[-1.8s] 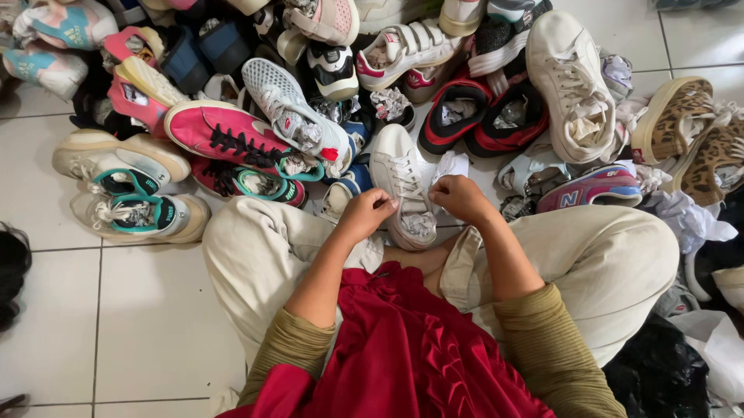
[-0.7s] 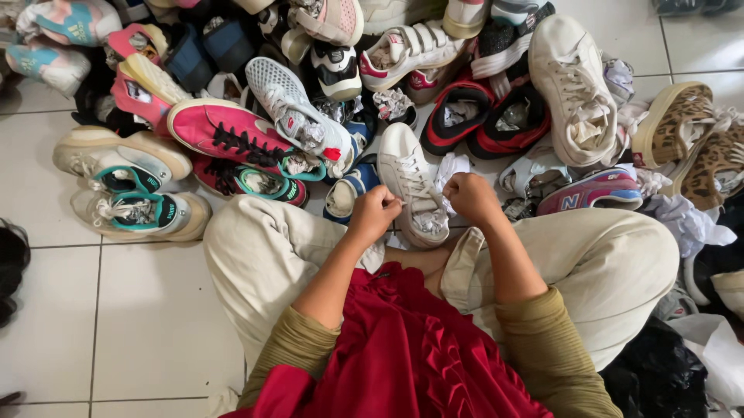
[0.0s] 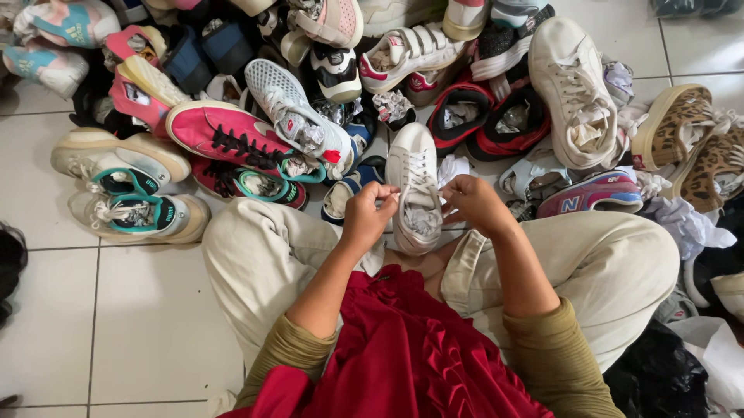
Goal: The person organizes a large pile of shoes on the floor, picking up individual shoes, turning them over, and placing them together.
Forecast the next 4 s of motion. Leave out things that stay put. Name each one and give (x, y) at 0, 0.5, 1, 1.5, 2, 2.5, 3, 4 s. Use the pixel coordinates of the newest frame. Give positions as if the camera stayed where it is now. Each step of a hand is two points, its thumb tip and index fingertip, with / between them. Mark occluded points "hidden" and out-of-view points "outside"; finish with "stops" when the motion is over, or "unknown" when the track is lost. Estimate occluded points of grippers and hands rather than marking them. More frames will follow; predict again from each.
small white lace-up sneaker: (415, 187) (410, 169) (409, 168) (413, 169) (412, 169) (407, 169) (409, 169) (415, 165)
left hand: (396, 197)/(392, 199) (395, 197)/(390, 197) (383, 197)/(377, 198) (352, 190)/(348, 194) (308, 137)/(300, 122) (397, 190)/(397, 187) (387, 186)/(393, 189) (449, 165)/(441, 146)
right hand: (443, 191)/(443, 197) (440, 183)/(439, 187) (455, 189)/(457, 188) (500, 168)/(506, 169) (485, 157)/(501, 142) (431, 175)/(430, 180) (445, 173)/(438, 181) (430, 161)/(426, 160)

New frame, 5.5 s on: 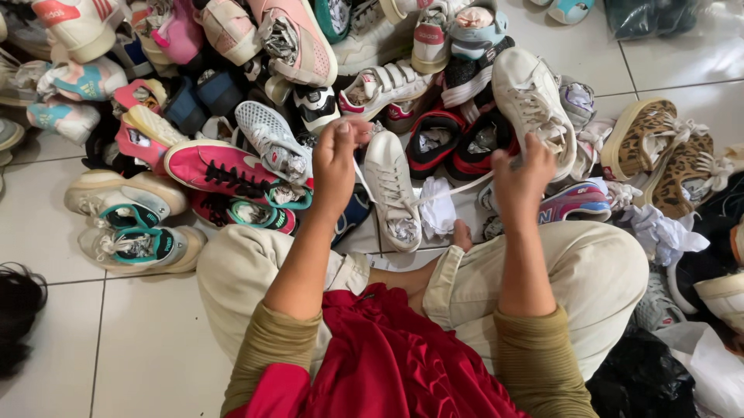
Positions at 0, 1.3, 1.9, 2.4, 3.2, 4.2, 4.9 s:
left hand: (345, 124)/(361, 119) (398, 205)/(400, 202) (393, 205)/(386, 196) (400, 211)/(393, 206) (375, 201)/(375, 212) (343, 215)/(342, 222) (361, 226)/(361, 222)
right hand: (498, 154)/(530, 135) (397, 199)/(395, 191) (402, 205)/(402, 205) (404, 200)/(404, 204) (404, 199)/(407, 196) (439, 201)/(445, 204) (426, 209)/(432, 205)

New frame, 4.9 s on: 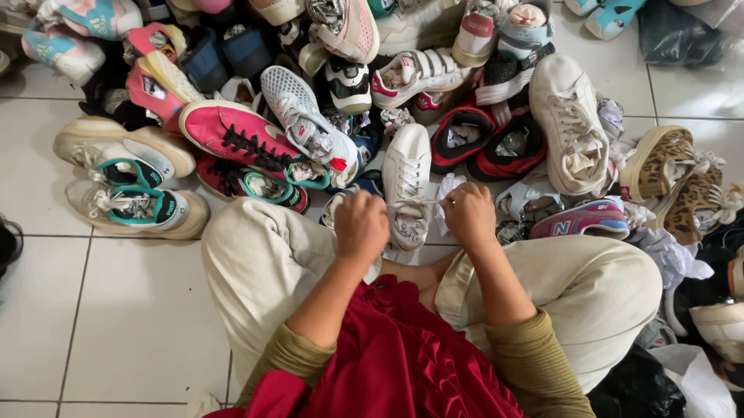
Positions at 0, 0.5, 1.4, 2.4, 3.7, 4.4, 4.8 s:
left hand: (379, 214)/(380, 210) (401, 204)/(399, 202) (388, 202)/(388, 206) (398, 200)/(402, 201) (412, 189)/(405, 189) (411, 190)/(409, 192) (415, 195)/(414, 189)
right hand: (443, 204)/(449, 202) (429, 204)/(425, 197) (443, 204)/(441, 207) (435, 207)/(434, 208) (420, 194)/(427, 203) (420, 188)/(421, 184) (415, 188)/(417, 185)

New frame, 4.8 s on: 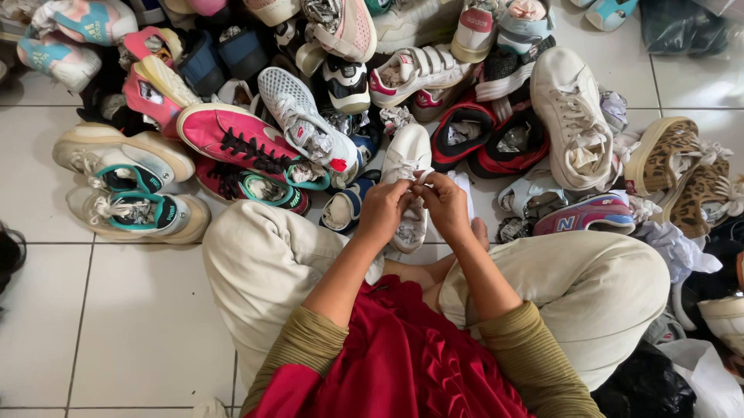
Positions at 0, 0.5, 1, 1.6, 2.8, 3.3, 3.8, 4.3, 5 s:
left hand: (415, 194)/(413, 187) (412, 194)/(406, 194) (409, 190)/(404, 191) (409, 192)/(405, 192) (401, 195)/(403, 194) (389, 192)/(390, 196) (371, 196)/(378, 205) (403, 210)/(388, 209) (366, 194)/(369, 201)
right hand: (414, 186)/(416, 184) (413, 191)/(415, 182) (418, 211)/(412, 210) (412, 205)/(413, 188) (408, 201)/(412, 193) (417, 190)/(420, 195) (429, 191)/(429, 200) (421, 197)/(421, 206) (419, 197)/(417, 206)

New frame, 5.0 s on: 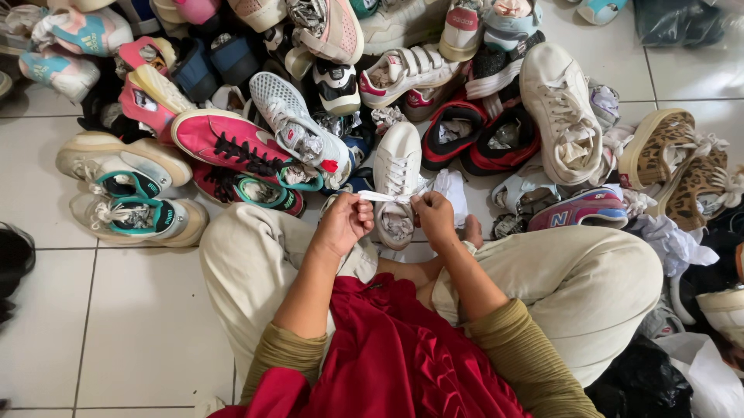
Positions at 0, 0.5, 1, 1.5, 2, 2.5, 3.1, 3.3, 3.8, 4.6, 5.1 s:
left hand: (360, 194)/(363, 201) (382, 198)/(383, 196) (373, 198)/(374, 200) (396, 195)/(402, 192) (402, 190)/(391, 184) (399, 187)/(403, 187) (400, 195)/(392, 182) (400, 200)/(389, 180) (399, 202)/(389, 187) (392, 203)/(392, 199) (397, 201)/(391, 208)
right hand: (414, 196)/(413, 205) (416, 199)/(417, 206) (417, 199)/(416, 207) (416, 200)/(417, 207) (415, 187)/(421, 186) (407, 184)/(405, 178) (404, 190)/(402, 183) (401, 189)/(409, 176) (402, 199)/(398, 190) (403, 202)/(401, 204) (400, 200)/(400, 206)

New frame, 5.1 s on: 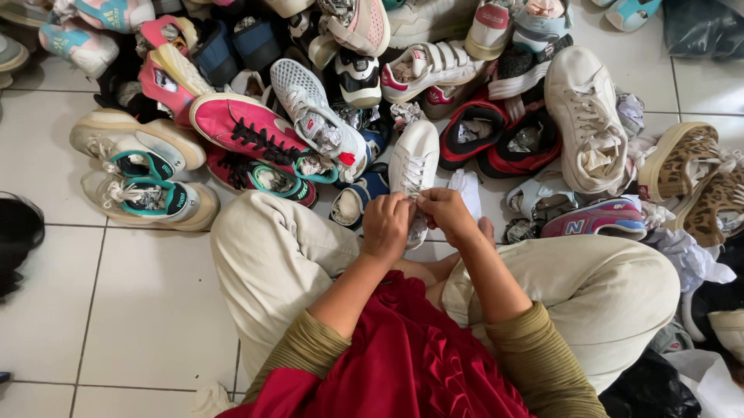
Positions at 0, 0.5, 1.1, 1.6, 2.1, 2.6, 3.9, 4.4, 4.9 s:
left hand: (414, 199)/(408, 206) (403, 221)/(396, 224) (416, 217)/(405, 216) (411, 231)/(403, 230) (415, 228)/(400, 225) (414, 224)/(404, 238) (428, 205)/(422, 198) (418, 203)/(421, 196) (416, 201)/(416, 197)
right hand: (416, 199)/(414, 205) (425, 201)/(424, 193) (423, 195)/(428, 188) (431, 192)/(434, 184) (429, 188)/(432, 182) (429, 188)/(428, 182) (436, 196)/(433, 191) (422, 217)/(418, 212) (435, 169)/(432, 163)

